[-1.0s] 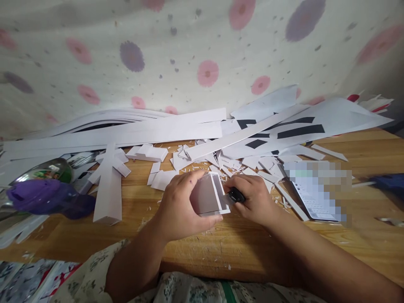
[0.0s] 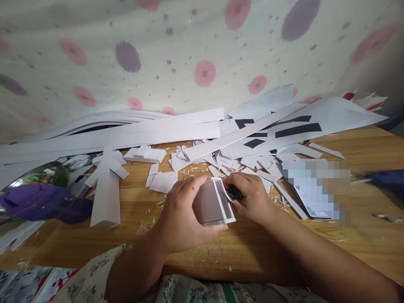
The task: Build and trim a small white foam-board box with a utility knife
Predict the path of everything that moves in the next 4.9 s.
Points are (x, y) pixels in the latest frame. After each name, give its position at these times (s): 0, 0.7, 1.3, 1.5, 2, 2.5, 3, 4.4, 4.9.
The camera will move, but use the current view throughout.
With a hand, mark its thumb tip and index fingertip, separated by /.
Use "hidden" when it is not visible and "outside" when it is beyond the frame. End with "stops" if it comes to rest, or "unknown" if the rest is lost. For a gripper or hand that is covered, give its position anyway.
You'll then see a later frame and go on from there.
long white foam-board box: (215, 202) (215, 207) (200, 183) (199, 182) (197, 181) (219, 206) (209, 190) (211, 193) (215, 200)
black utility knife: (234, 192) (233, 187) (246, 178) (240, 189) (241, 194) (259, 191) (239, 190) stops
left hand: (219, 221)/(210, 179) (222, 228)/(214, 183) (205, 193)/(199, 163) (206, 187)/(201, 164) (213, 193)/(213, 164) (229, 240)/(236, 184) (223, 210)/(204, 168) (221, 213)/(204, 174) (224, 218)/(210, 178)
right hand: (234, 193)/(225, 190) (228, 186)/(225, 185) (227, 173)/(231, 179) (222, 183)/(220, 186) (223, 182)/(224, 183) (239, 193)/(231, 189) (235, 189)/(229, 187) (238, 189)/(230, 187) (237, 192)/(228, 190)

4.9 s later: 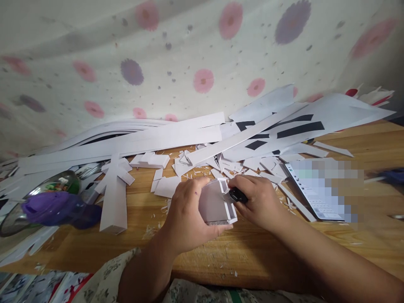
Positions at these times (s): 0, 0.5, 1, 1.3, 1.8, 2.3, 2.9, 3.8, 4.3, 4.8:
long white foam-board box: (217, 203) (217, 204) (219, 206) (217, 203) (178, 191) (186, 191) (207, 190) (227, 198) (223, 201) (215, 189)
black utility knife: (237, 194) (236, 191) (236, 185) (250, 173) (246, 205) (243, 210) (263, 186) (258, 178) (259, 182) (251, 192)
left hand: (227, 221)/(210, 181) (228, 225)/(210, 182) (229, 228)/(213, 185) (224, 223)/(214, 183) (136, 166)/(144, 150) (139, 176)/(161, 168) (181, 188)/(161, 167) (233, 219)/(233, 175) (228, 216)/(229, 180) (229, 213)/(215, 165)
right hand: (238, 194)/(230, 193) (234, 188)/(230, 189) (231, 181)/(230, 182) (230, 173)/(231, 177) (222, 189)/(217, 187) (222, 200)/(218, 194) (248, 173)/(249, 170) (242, 186)/(242, 186) (238, 188)/(235, 183) (244, 191)/(238, 190)

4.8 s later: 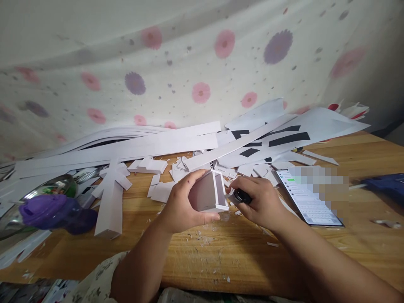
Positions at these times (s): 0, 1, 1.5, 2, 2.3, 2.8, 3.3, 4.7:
long white foam-board box: (208, 192) (218, 207) (194, 200) (181, 222) (179, 231) (209, 235) (203, 235) (209, 223)
black utility knife: (241, 196) (240, 190) (230, 177) (235, 185) (238, 191) stops
left hand: (220, 215)/(208, 170) (224, 225)/(222, 183) (195, 213)/(199, 180) (192, 234)/(197, 199) (207, 240)/(211, 206) (157, 243)/(159, 234) (159, 247)/(156, 246) (110, 220)/(98, 210)
right hand: (235, 195)/(230, 194) (241, 188)/(234, 188) (227, 183)/(228, 177) (218, 197)/(216, 192) (214, 233)/(219, 233) (250, 242)/(248, 241) (246, 235)/(244, 240) (233, 232)/(224, 212)

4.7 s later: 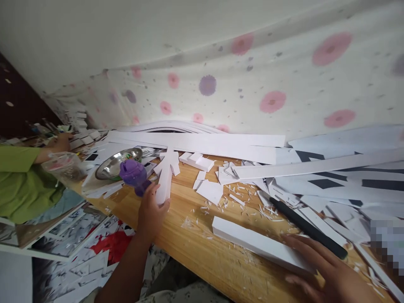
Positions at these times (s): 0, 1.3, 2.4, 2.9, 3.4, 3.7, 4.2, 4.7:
long white foam-board box: (259, 244) (254, 246) (233, 220) (250, 223) (258, 210) (252, 197) (255, 204) (258, 206)
narrow white foam strip: (379, 271) (379, 271) hidden hidden (324, 237) (276, 217) (282, 181) (269, 186)
left hand: (165, 197)/(158, 185) (233, 252)/(234, 233) unknown
right hand: (290, 270)/(281, 242) (271, 268)/(269, 224) (268, 249)/(269, 253) (387, 275)/(382, 276) (330, 244)/(323, 235) (278, 216)/(281, 219) (281, 186)/(285, 190) (267, 185)/(274, 189)

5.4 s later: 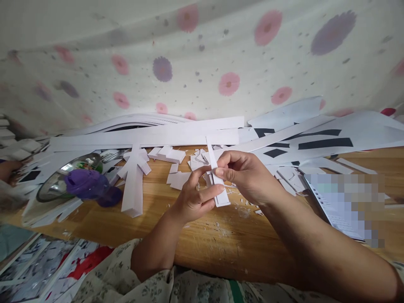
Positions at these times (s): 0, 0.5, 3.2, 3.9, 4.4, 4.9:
long white foam-board box: (215, 189) (213, 191) (213, 198) (202, 185) (194, 176) (194, 176)
narrow white foam strip: (217, 173) (215, 176) (228, 185) (226, 200) (243, 199) (250, 188)
left hand: (214, 195)/(223, 190) (213, 197)/(222, 192) (210, 205)/(225, 203) (203, 195)/(222, 198) (241, 196)/(234, 207) (233, 185)/(230, 194)
right hand: (213, 173)/(221, 172) (231, 152)/(231, 162) unknown

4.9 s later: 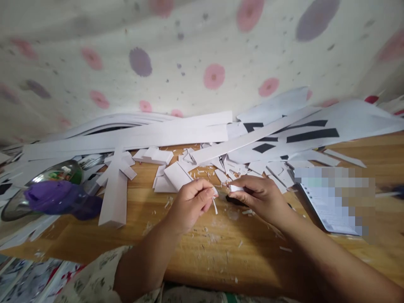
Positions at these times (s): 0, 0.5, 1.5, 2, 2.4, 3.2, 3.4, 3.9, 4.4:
long white foam-board box: (178, 177) (178, 177) (200, 199) (208, 197) (199, 190) stops
narrow white foam strip: (236, 189) (218, 195) (233, 216) (215, 207) (197, 197) (196, 196) (196, 197) (194, 192) (196, 193)
left hand: (215, 188)/(215, 197) (223, 195)/(214, 203) (199, 222)/(214, 193) (223, 233)/(219, 180) (210, 222)/(200, 169) (212, 211)/(198, 172) (211, 210)/(198, 173) (211, 208)/(194, 168) (208, 200)/(195, 170)
right hand: (230, 192)/(228, 190) (220, 198)/(218, 197) (244, 214)/(243, 214) (218, 199)/(227, 197) (199, 184)/(204, 189) (194, 180)/(203, 180) (192, 181)/(201, 177) (195, 173)/(199, 174) (193, 175)/(201, 174)

